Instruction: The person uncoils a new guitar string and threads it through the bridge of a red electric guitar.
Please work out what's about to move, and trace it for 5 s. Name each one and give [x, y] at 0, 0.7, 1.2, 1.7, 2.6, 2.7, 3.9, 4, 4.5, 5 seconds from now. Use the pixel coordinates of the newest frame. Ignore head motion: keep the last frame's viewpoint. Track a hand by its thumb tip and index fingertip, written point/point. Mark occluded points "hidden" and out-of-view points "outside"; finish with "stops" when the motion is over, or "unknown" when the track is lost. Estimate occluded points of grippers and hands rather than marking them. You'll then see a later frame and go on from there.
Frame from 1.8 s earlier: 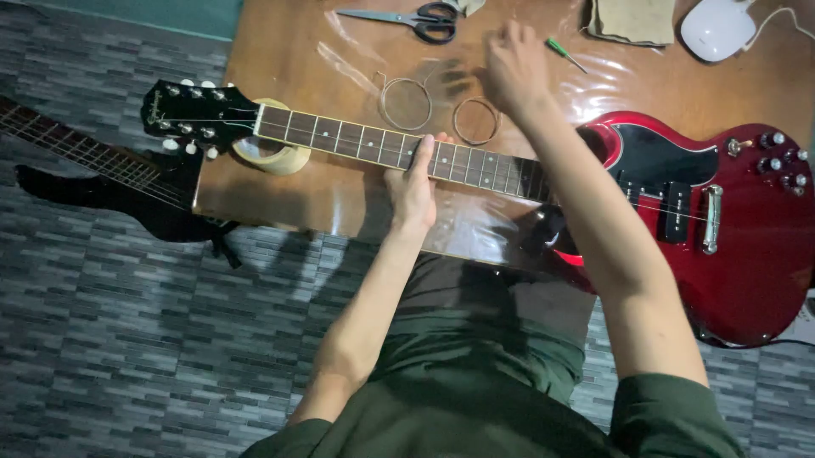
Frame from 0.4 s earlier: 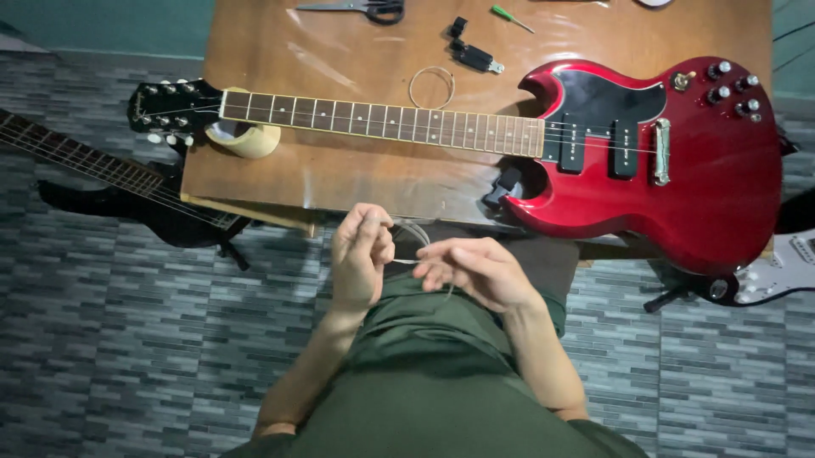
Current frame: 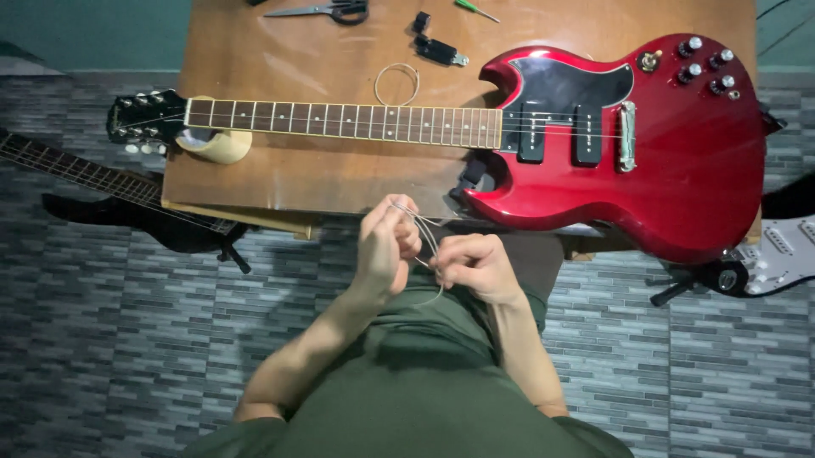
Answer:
loosely coiled silver guitar string: [422, 242] [471, 207] [474, 196] [460, 205] [520, 176] [527, 144] [460, 201] [459, 198] [499, 210] [498, 216]
coiled guitar string with red ball end: [396, 85] [403, 83] [402, 43] [429, 208] [403, 196] [430, 200] [440, 205] [440, 201] [449, 236] [470, 230]
left hand: [402, 201]/[413, 211] [394, 74]/[409, 70] [378, 29]/[381, 33] [404, 213]/[400, 205] [379, 215]/[354, 179] [400, 224]/[391, 203] [451, 237]/[461, 236] [442, 236]/[449, 238] [394, 212]/[407, 213] [408, 250]/[408, 230]
right hand: [435, 277]/[435, 269] [510, 223]/[490, 187] [515, 187]/[500, 175] [488, 189]/[473, 177] [548, 191]/[539, 173] [563, 183]/[557, 162] [477, 203]/[469, 186] [477, 198]/[466, 178] [471, 215]/[464, 203] [500, 207]/[497, 194]

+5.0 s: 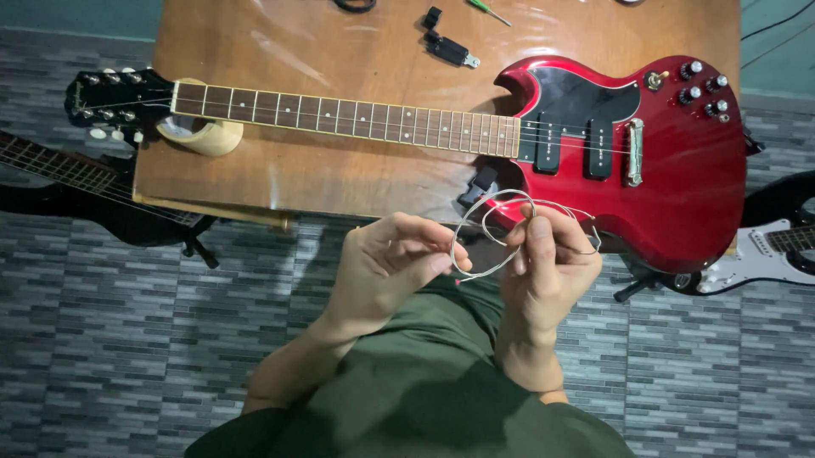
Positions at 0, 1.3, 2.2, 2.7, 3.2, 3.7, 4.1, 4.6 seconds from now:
loosely coiled silver guitar string: [531, 225] [505, 229] [492, 235] [498, 232] [517, 235] [546, 264] [547, 271] [549, 286]
coiled guitar string with red ball end: [490, 235] [465, 248] [446, 232] [453, 225] [460, 270] [451, 263] [443, 260] [443, 270]
left hand: [453, 263]/[454, 241] [434, 248]/[431, 237] [411, 213]/[407, 194] [478, 245]/[502, 230] [466, 262]/[480, 252] [466, 261]/[467, 256] [456, 255]/[460, 258] [451, 263]/[459, 264]
right hand: [536, 217]/[531, 204] [505, 250]/[491, 245] [481, 251]/[471, 248] [495, 264]/[488, 278] [491, 255]/[477, 258] [484, 258]/[475, 257] [476, 265]/[474, 253] [468, 274]/[474, 265]

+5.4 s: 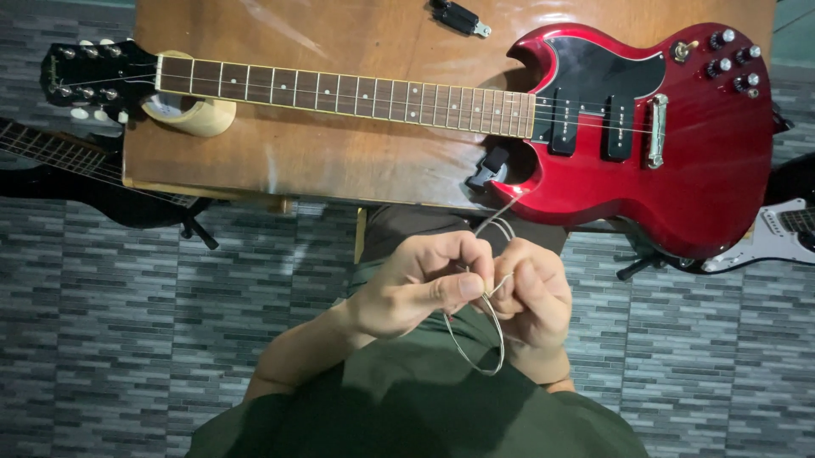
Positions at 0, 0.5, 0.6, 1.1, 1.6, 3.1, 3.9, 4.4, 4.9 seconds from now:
loosely coiled silver guitar string: [495, 243] [488, 241] [477, 264] [471, 270] [464, 288] [471, 275] [461, 197] [365, 160] [286, 130]
coiled guitar string with red ball end: [474, 327] [465, 290] [461, 282] [457, 279] [461, 294] [467, 273] [370, 219] [348, 222] [397, 213]
left hand: [480, 280]/[490, 283] [469, 253]/[475, 254] [466, 255]/[470, 255] [462, 245]/[458, 246] [467, 257]/[468, 259] [468, 226]/[478, 235] [339, 180]/[341, 179] [329, 192]/[335, 193] [385, 189]/[392, 187]
right hand: [525, 265]/[504, 295] [504, 235]/[492, 262] [487, 232]/[485, 266] [468, 236]/[462, 243] [484, 244]/[481, 247] [481, 235]/[474, 240] [397, 203]/[399, 189] [373, 145]/[362, 136] [407, 192]/[403, 187]

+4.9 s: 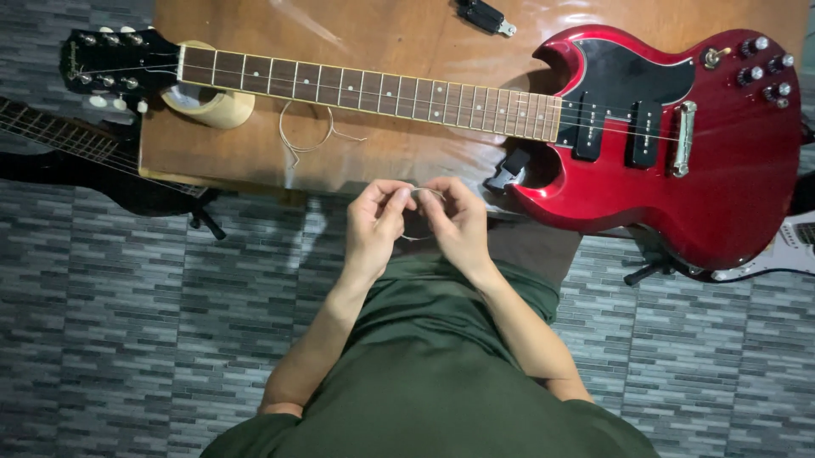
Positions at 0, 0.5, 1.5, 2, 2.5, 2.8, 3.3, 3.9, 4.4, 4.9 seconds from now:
loosely coiled silver guitar string: [307, 126] [316, 144] [368, 69] stops
coiled guitar string with red ball end: [415, 214] [447, 214] [474, 247] [499, 220] [511, 209] [492, 214] [494, 220] [465, 233] [458, 245] [465, 227]
left hand: [404, 189]/[410, 186] [351, 136]/[341, 122] [467, 232]/[470, 226] [457, 231]/[457, 213] [481, 231]/[485, 225] [490, 209]/[469, 179] [484, 268]/[488, 224] [464, 216]/[482, 208] [449, 219]/[466, 210] [420, 201]/[435, 197]
right hand: [425, 193]/[422, 188] [477, 195]/[464, 192] [502, 242]/[487, 235] [546, 215]/[537, 207] [546, 213]/[538, 205] [534, 226]/[530, 209] [508, 224]/[497, 219] [473, 230]/[462, 220] [482, 224]/[478, 212] [583, 224]/[571, 215]

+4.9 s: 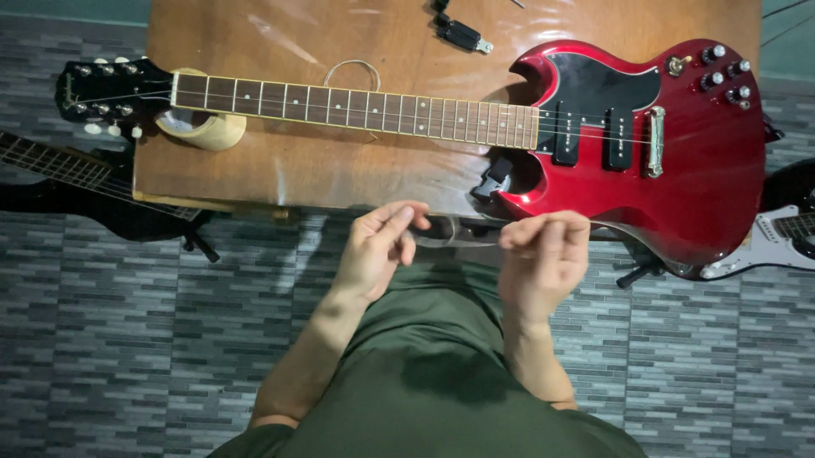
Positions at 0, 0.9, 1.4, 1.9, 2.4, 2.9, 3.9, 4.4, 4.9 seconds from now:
coiled guitar string with red ball end: [452, 233] [435, 229] [446, 257] [443, 269] [448, 247] [502, 242] [511, 248] [446, 176] [470, 220]
left hand: [408, 210]/[422, 205] [395, 205]/[409, 228] [425, 211]/[437, 237] [468, 256]/[479, 243] [399, 195]/[418, 213] [361, 288]/[371, 314] [435, 164]/[426, 124] [437, 196]/[472, 202] [448, 221]/[460, 252]
right hand: [563, 223]/[551, 216] [538, 212]/[542, 206] [502, 226]/[504, 223] [464, 239]/[472, 232] [473, 257]/[484, 253] [556, 230]/[552, 221] [556, 207]/[543, 198] [459, 239]/[472, 213] [473, 226]/[475, 217]

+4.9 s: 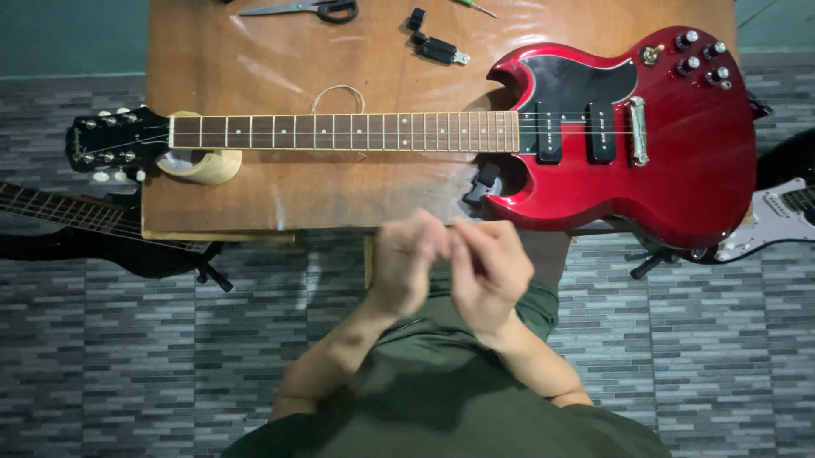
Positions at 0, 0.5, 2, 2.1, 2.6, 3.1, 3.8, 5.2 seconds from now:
coiled guitar string with red ball end: [448, 226] [436, 224] [398, 258] [405, 257] [393, 267] [397, 250] [402, 240] [407, 254]
left hand: [425, 229]/[443, 258] [446, 232]/[447, 218] [379, 254]/[376, 243] [390, 263]/[385, 244] [376, 265]/[384, 257] [385, 259]/[368, 246] [382, 248]/[386, 238] [397, 263]/[400, 255]
right hand: [453, 232]/[453, 223] [445, 236]/[429, 232] [411, 234]/[404, 235] [408, 224]/[401, 232] [393, 237]/[383, 226] [416, 222]/[410, 215] [424, 217]/[420, 212] [420, 229]/[414, 224]

